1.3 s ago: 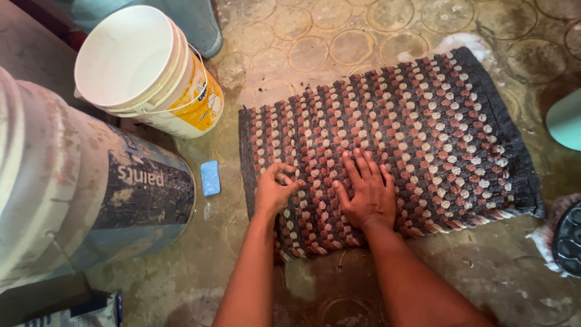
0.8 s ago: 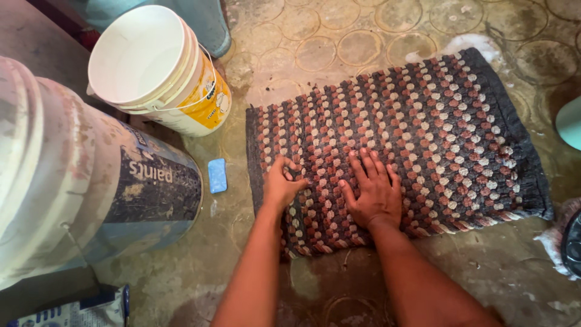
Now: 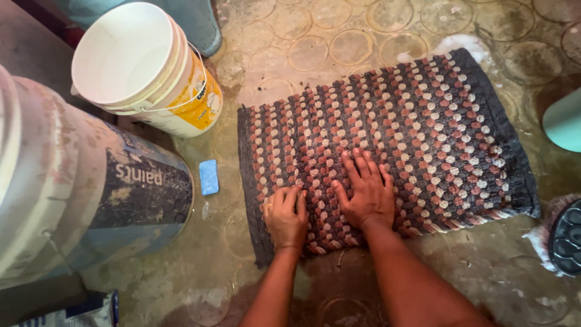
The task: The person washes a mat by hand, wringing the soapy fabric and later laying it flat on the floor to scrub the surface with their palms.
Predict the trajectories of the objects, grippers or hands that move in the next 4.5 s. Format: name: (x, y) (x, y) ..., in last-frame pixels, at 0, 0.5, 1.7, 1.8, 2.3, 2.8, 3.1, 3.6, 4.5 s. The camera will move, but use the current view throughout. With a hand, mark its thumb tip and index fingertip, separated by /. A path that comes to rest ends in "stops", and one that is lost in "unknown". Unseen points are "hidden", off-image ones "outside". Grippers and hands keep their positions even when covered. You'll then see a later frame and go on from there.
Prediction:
left hand: (302, 192)/(298, 187) (305, 187)/(298, 182) (295, 185)/(294, 180) (294, 185)/(293, 180) (303, 186)/(299, 182) (295, 185)/(294, 184) (295, 182)/(293, 182) (297, 185)/(273, 159) (306, 188)/(272, 141)

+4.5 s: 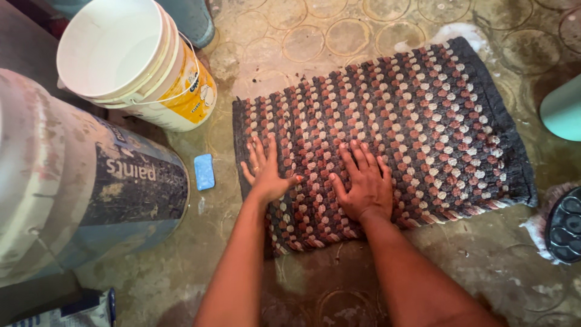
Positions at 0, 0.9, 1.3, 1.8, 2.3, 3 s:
left hand: (303, 182)/(268, 136) (293, 199)/(269, 177) (273, 146)/(251, 128) (274, 149)/(253, 127) (298, 211)/(293, 181) (290, 132)/(275, 109)

